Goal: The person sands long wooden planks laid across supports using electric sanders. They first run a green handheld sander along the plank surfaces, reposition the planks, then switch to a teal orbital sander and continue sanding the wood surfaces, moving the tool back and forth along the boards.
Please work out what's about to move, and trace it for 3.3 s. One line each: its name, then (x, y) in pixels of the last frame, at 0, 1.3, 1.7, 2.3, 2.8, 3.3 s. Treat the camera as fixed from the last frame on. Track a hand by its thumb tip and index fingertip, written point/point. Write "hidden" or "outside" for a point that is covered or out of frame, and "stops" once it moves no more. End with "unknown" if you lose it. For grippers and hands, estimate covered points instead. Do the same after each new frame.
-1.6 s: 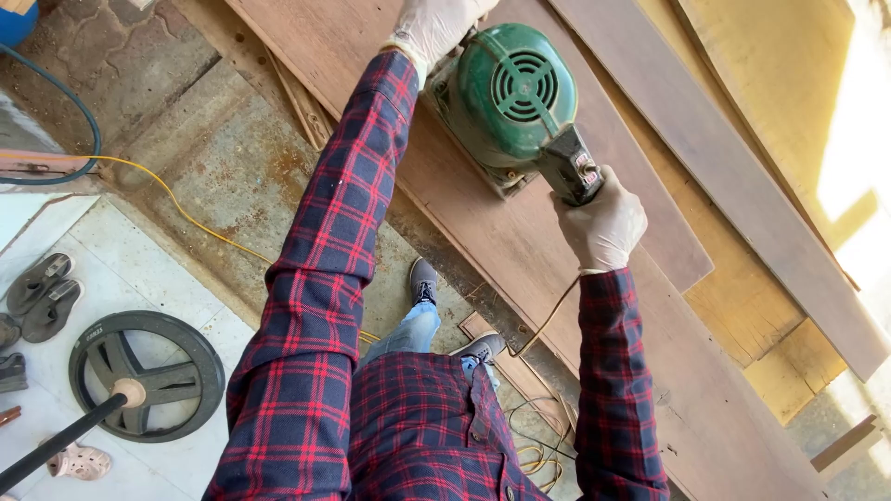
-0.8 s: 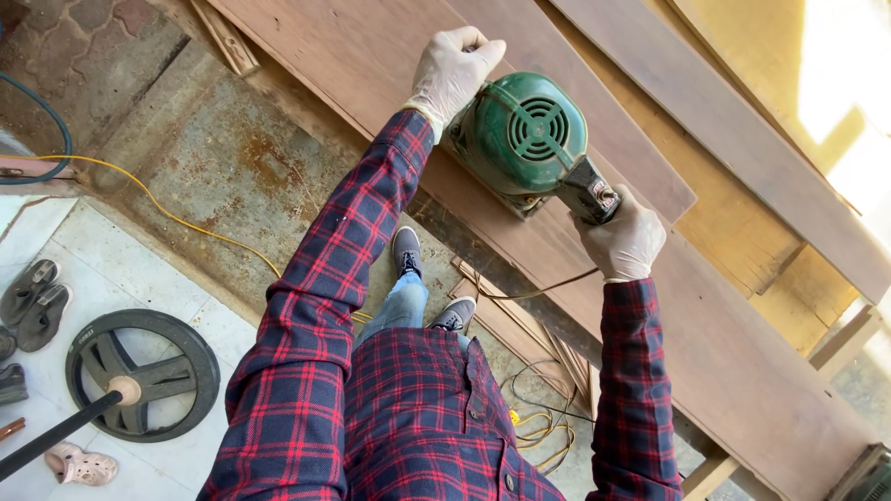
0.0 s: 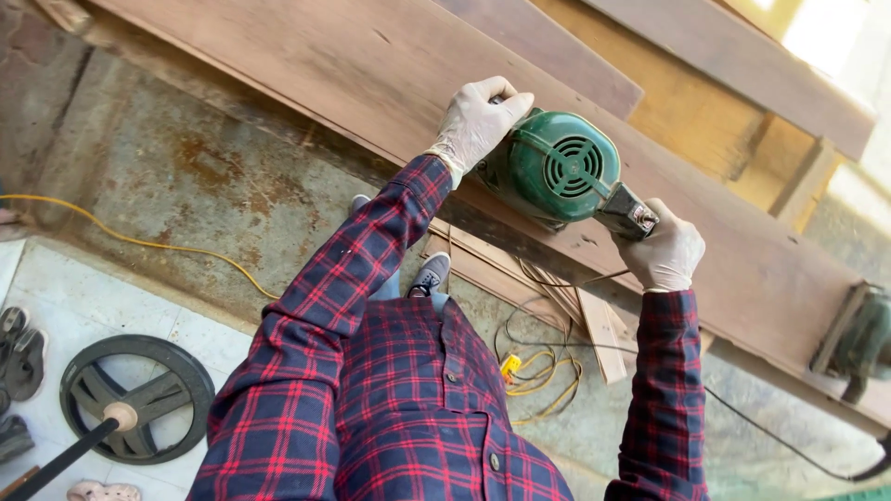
green electric sander: (560, 171) (699, 268) (674, 258) (597, 206) (537, 177) (468, 135)
left hand: (529, 98)/(519, 114) (682, 216)/(664, 218) (654, 200)/(643, 206) (566, 138)/(558, 147) (492, 102)/(489, 114) (415, 51)/(415, 69)
right hand: (612, 224)/(636, 216) (726, 307)/(749, 308) (707, 297)/(727, 292) (642, 252)/(665, 247) (586, 219)/(612, 217) (528, 182)/(549, 175)

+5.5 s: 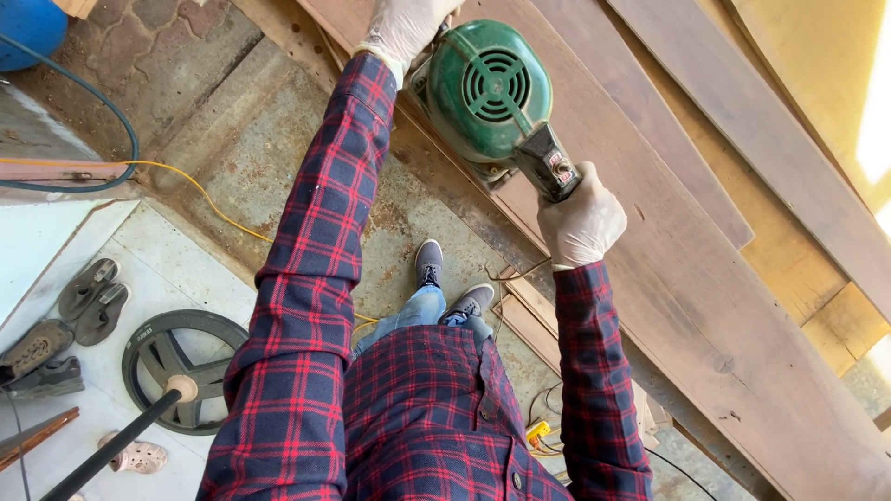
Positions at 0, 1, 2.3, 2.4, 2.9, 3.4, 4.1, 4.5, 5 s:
green electric sander: (490, 103) (653, 279) (731, 327) (727, 318) (698, 268) (659, 186) (581, 77) (523, 16) outside
right hand: (548, 182)/(571, 177) (690, 331)/(712, 334) (735, 380)/(761, 387) (728, 372)/(757, 379) (700, 329)/(730, 337) (668, 261)/(706, 263) (605, 160)/(642, 154) (557, 103)/(593, 94) (465, 24)/(499, 8)

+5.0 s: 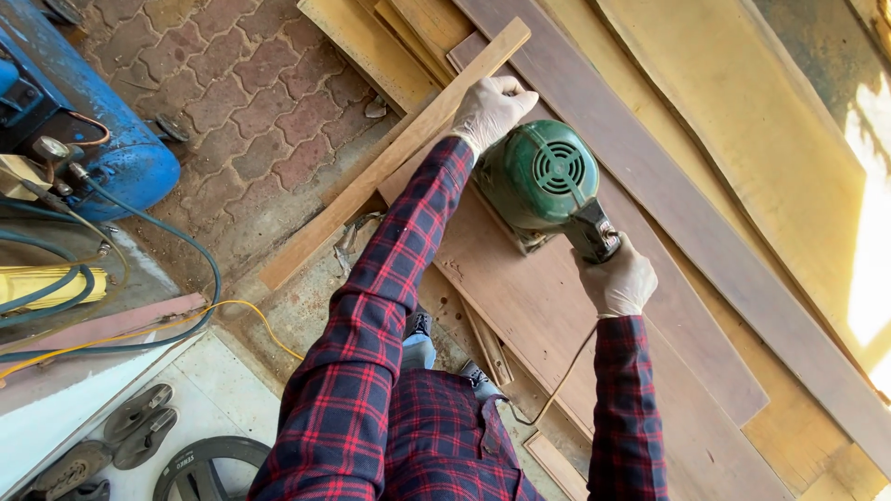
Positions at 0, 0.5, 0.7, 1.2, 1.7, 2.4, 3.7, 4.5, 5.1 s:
green electric sander: (543, 181) (503, 144) (499, 139) (504, 144) (581, 209) (684, 333) (696, 370) (588, 283) (495, 225)
left hand: (533, 95)/(523, 112) (484, 53)/(478, 71) (480, 48)/(474, 65) (486, 55)/(479, 71) (582, 124)/(569, 140) (702, 266)/(686, 272) (719, 315)/(700, 317) (581, 207)/(570, 215) (471, 142)/(465, 153)
right hand: (575, 251)/(604, 242) (543, 215)/(571, 201) (538, 211)/(566, 194) (545, 216)/(570, 204) (608, 281)/(636, 270) (690, 391)/(720, 384) (697, 419)/(725, 422) (607, 343)/(640, 334) (530, 296)/(559, 278)

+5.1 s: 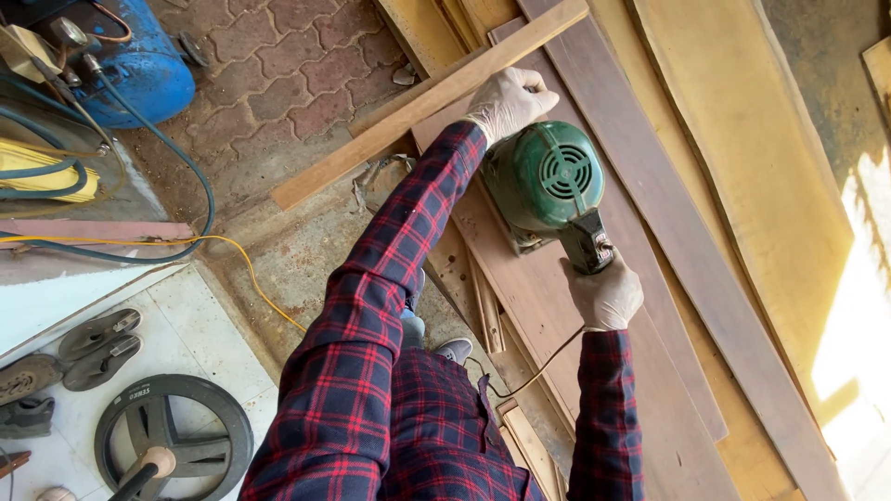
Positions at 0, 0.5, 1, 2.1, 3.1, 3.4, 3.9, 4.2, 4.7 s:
green electric sander: (550, 184) (502, 136) (492, 127) (600, 312) (649, 445) (640, 435) (605, 377) (569, 319) (511, 222)
left hand: (552, 96)/(541, 108) (501, 43)/(492, 55) (489, 32)/(480, 46) (621, 236)/(603, 242) (672, 389)/(656, 387) (662, 381)/(648, 378) (619, 313)/(608, 312) (574, 247)/(563, 251) (505, 137)/(496, 146)
right hand: (564, 260)/(594, 251) (525, 217)/(553, 204) (515, 211)/(544, 194) (604, 382)/(636, 372) (643, 498)/(671, 491) (638, 487)/(666, 481) (608, 438)/(639, 428) (580, 386)/(610, 375) (534, 301)/(564, 284)

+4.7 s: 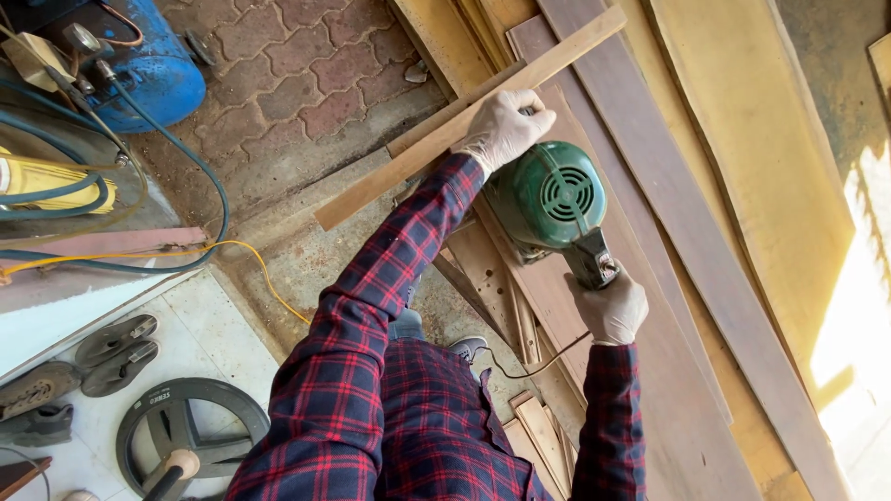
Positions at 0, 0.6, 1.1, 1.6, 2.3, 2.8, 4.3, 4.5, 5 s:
green electric sander: (550, 200) (517, 146) (544, 133) (571, 117) (541, 98) (487, 104) (645, 220) (659, 271) (688, 387)
left hand: (550, 115)/(539, 124) (514, 50)/(501, 66) (544, 35)/(532, 51) (581, 25)/(569, 38) (550, 4)/(537, 20) (478, 12)/(470, 28) (673, 140)/(660, 149) (692, 193)/(680, 200) (730, 333)/(717, 331)
right hand: (568, 276)/(597, 260) (542, 224)/(569, 207) (561, 212)/(587, 201) (581, 200)/(608, 190) (555, 185)/(583, 172) (518, 188)/(541, 184) (636, 299)/(664, 295) (646, 342)/(671, 345) (666, 449)/(689, 465)

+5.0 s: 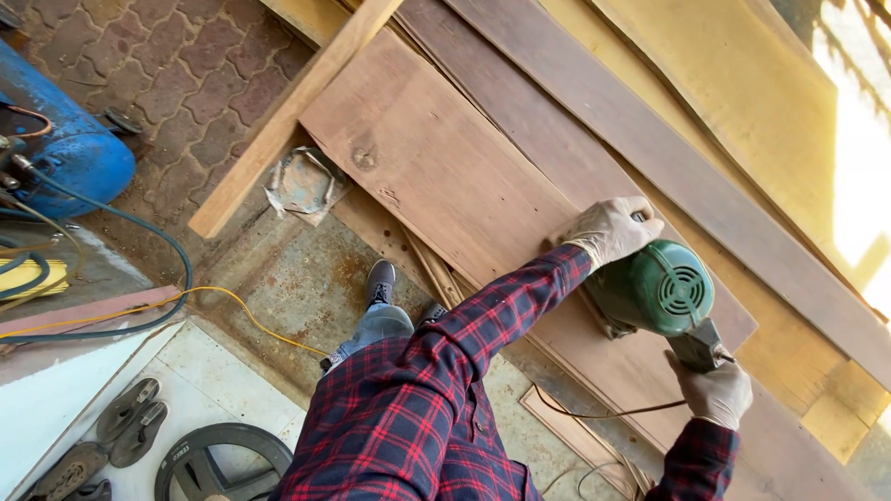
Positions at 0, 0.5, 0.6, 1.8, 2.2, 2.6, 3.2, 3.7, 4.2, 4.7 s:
green electric sander: (654, 289) (702, 340) (709, 342) (593, 228) (499, 148) (427, 91) (370, 46) (332, 71) (372, 115) (480, 206)
left hand: (657, 222)/(648, 224) (712, 291)/(700, 286) (719, 295)/(707, 288) (587, 152)/(579, 159) (483, 56)/(478, 68) outside/(401, 13) outside outside (328, 28)/(326, 43) (458, 122)/(452, 133)
right hand: (666, 356)/(698, 364) (710, 393)/(736, 392) (716, 392)/(741, 393) (614, 297)/(646, 294) (531, 225)/(562, 210) (468, 170)/(494, 153) (423, 126)/(445, 103) (390, 144)/(412, 128) (429, 181)/(451, 165) (519, 276)/(543, 261)

